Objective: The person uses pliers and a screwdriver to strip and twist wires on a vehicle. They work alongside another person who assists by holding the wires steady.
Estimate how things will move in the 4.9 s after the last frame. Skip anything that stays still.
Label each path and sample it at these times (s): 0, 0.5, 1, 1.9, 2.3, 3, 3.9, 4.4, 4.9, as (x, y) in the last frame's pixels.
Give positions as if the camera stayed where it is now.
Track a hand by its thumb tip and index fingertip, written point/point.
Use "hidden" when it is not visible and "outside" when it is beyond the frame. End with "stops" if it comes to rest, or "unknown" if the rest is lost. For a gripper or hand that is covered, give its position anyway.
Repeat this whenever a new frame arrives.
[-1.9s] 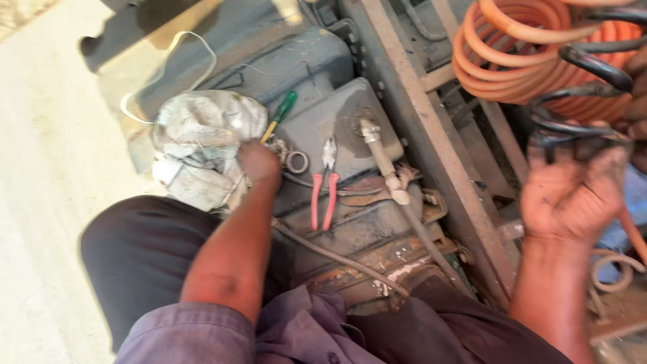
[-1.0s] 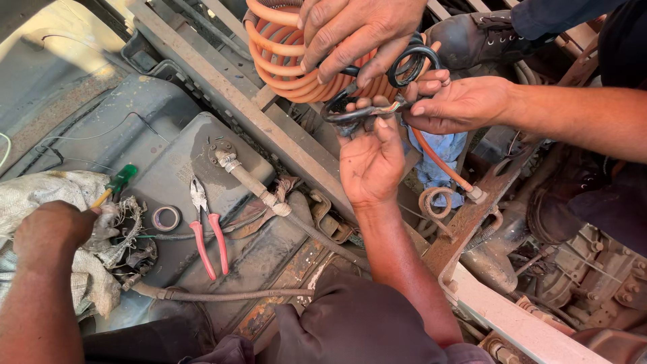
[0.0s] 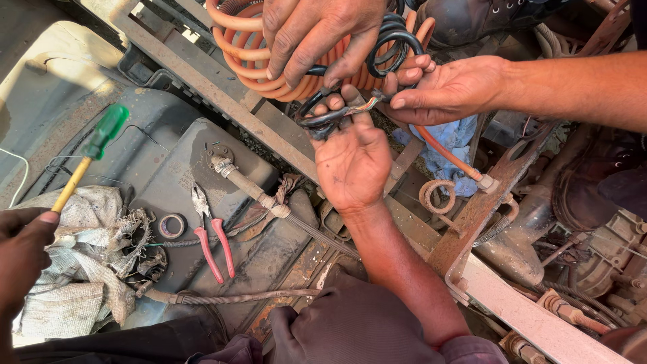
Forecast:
green-handled screwdriver with yellow shaft: (77, 177) (200, 154) (398, 193) (471, 158) (479, 154) (472, 145) (423, 127) (461, 186) (433, 183)
black coiled electrical cable: (339, 113) (350, 109) (359, 101) (368, 113) (367, 112) (380, 120) (364, 119) (373, 125) (365, 123)
left hand: (51, 216)/(41, 221) (165, 206)/(168, 193) (355, 163)/(366, 146) (367, 125)/(367, 109) (367, 123)/(369, 105) (376, 135)/(368, 134) (372, 132)/(367, 125) (363, 136)/(370, 136) (352, 124)/(363, 130)
right hand: (365, 128)/(350, 102) (351, 128)/(349, 99) (388, 81)/(388, 74) (390, 63)/(413, 66) (389, 60)/(406, 60) (439, 128)/(443, 129) (454, 133)/(453, 132) (467, 208)/(464, 188) (440, 192)/(437, 182)

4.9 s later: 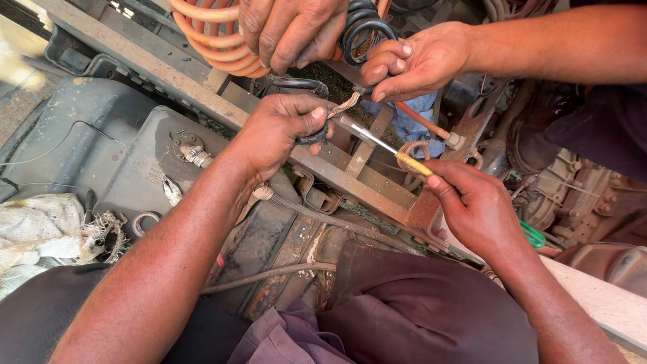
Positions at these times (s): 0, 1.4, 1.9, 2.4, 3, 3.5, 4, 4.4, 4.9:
green-handled screwdriver with yellow shaft: (420, 168) (296, 152) (277, 158) (288, 136) (302, 153) (332, 150) (508, 145) (520, 176) (465, 165)
black coiled electrical cable: (339, 109) (334, 104) (350, 105) (317, 102) (311, 92) (334, 87) (376, 29) (390, 70) (350, 102)
left hand: (324, 113)/(337, 118) (315, 130)/(306, 135) (321, 151)/(316, 134) (311, 128)/(306, 99) (337, 114)/(319, 58) (308, 109)/(301, 81) (454, 87)/(435, 62) (397, 97)/(381, 78) (364, 137)/(364, 109)
right hand: (429, 179)/(424, 166) (311, 155)/(309, 157) (337, 114)/(343, 103) (318, 141)/(321, 101) (317, 152)/(297, 161) (331, 173)/(322, 160) (504, 168)/(495, 148) (520, 195)/(524, 169) (466, 176)/(461, 149)

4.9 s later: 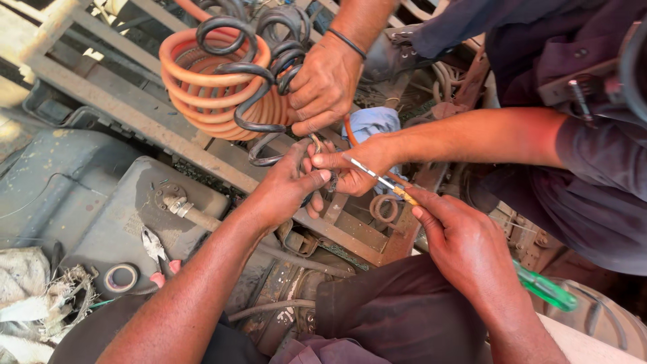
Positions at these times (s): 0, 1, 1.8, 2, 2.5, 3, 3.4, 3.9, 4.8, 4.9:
green-handled screwdriver with yellow shaft: (414, 202) (433, 209) (461, 211) (459, 210) (461, 203) (473, 200) (474, 201) (480, 192) (460, 228) (460, 227)
black coiled electrical cable: (315, 144) (350, 156) (341, 153) (337, 155) (337, 159) (336, 161) (334, 155) (335, 151) (328, 152) (327, 150)
left hand: (328, 176)/(329, 150) (342, 181)/(345, 139) (334, 182)/(339, 141) (338, 183)/(339, 139) (336, 175)/(334, 145) (332, 175)/(335, 149) (326, 168)/(330, 143) (327, 157)/(333, 144) (320, 152)/(331, 138) (318, 152)/(329, 138)
right hand: (416, 212)/(411, 189) (439, 218)/(438, 203) (410, 188)/(410, 173) (400, 186)/(398, 168) (399, 179)/(395, 164) (406, 177)/(394, 163) (403, 182)/(405, 177) (417, 175)/(406, 157) (392, 187)/(384, 169) (393, 189)/(385, 171)

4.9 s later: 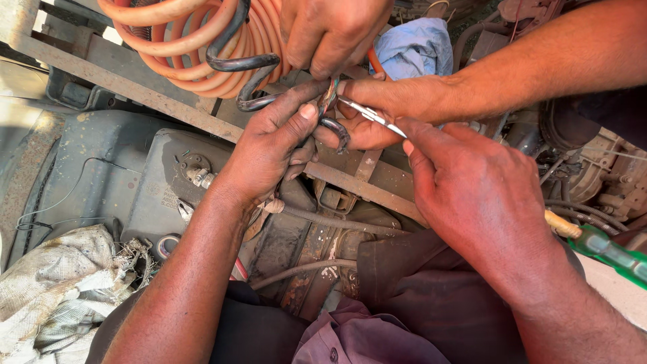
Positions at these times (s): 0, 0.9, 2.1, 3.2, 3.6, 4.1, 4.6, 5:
green-handled screwdriver with yellow shaft: (514, 200) (518, 196) (500, 198) (483, 186) (483, 176) (484, 164) (489, 182) (492, 183)
black coiled electrical cable: (326, 101) (314, 94) (320, 98) (320, 103) (319, 90) (321, 93) (325, 96) (329, 88)
left hand: (311, 108)/(329, 82) (304, 96)/(322, 78) (309, 110)/(323, 101) (323, 119)/(311, 100) (314, 101)/(308, 101) (314, 104)/(315, 106) (320, 110)/(314, 110) (324, 101)/(324, 74)
right hand: (413, 149)/(403, 123) (417, 149)/(408, 112) (401, 160)/(390, 130) (404, 150)/(398, 119) (398, 138)/(392, 109) (396, 131)/(385, 100) (401, 143)/(388, 115) (400, 134)/(391, 104)

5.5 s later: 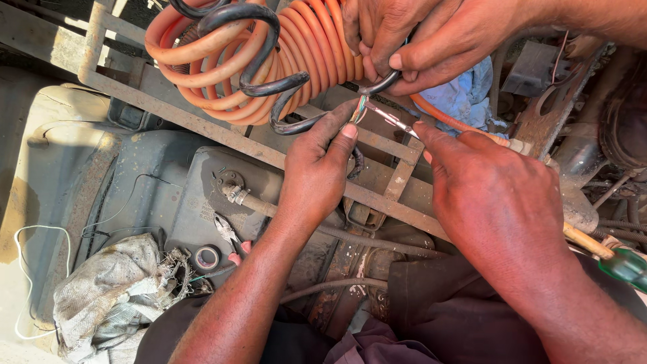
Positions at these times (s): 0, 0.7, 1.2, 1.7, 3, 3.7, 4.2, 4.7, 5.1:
green-handled screwdriver with yellow shaft: (526, 205) (418, 127) (553, 130) (514, 149) (369, 176) (362, 186) (368, 186) (431, 321) (441, 146)
black coiled electrical cable: (358, 112) (356, 117) (357, 123) (365, 126) (369, 162) (366, 173) (368, 174) (348, 138) (366, 93)
left hand: (354, 127)/(358, 99) (358, 141)/(355, 110) (358, 143)/(359, 126) (360, 152)/(344, 118) (358, 187)/(359, 158) (342, 180)/(340, 172) (332, 186)/(347, 174) (353, 191)/(337, 112) (356, 112)/(355, 96)
right hand: (434, 159)/(422, 129) (419, 137)/(414, 135) (431, 136)/(409, 104) (392, 133)/(399, 124) (378, 203)/(387, 196) (369, 206)/(371, 202) (377, 194)/(387, 198) (370, 240)/(355, 249) (438, 174)/(453, 166)

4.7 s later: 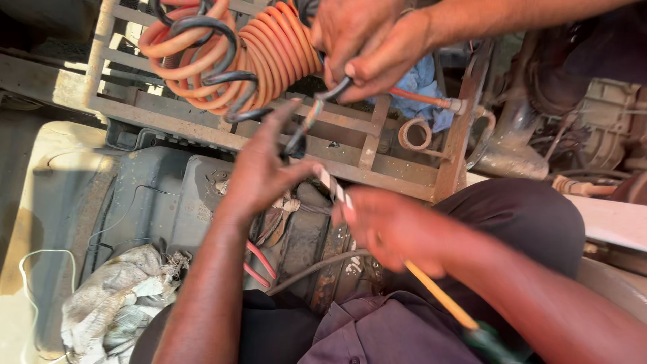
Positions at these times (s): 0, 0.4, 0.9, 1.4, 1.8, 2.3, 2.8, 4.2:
green-handled screwdriver with yellow shaft: (420, 275) (387, 109) (361, 80) (485, 119) (456, 134) (461, 125) (348, 96) (322, 94)
black coiled electrical cable: (308, 119) (317, 81) (321, 85) (323, 77) (323, 79) (325, 90) (322, 90) (300, 98)
left hand: (323, 166)/(295, 100) (311, 97)/(310, 86) (313, 89)/(315, 93) (331, 88)/(319, 74) (319, 81)/(315, 80) (317, 86)/(320, 89) (318, 95)/(322, 99) (302, 108)/(287, 62)
right hand: (349, 210)/(339, 225) (389, 132)/(402, 126) (372, 102)/(381, 97) (375, 100)/(377, 101) (368, 103)/(367, 100) (368, 101)/(361, 99) (356, 103)/(356, 103) (308, 136)/(328, 97)

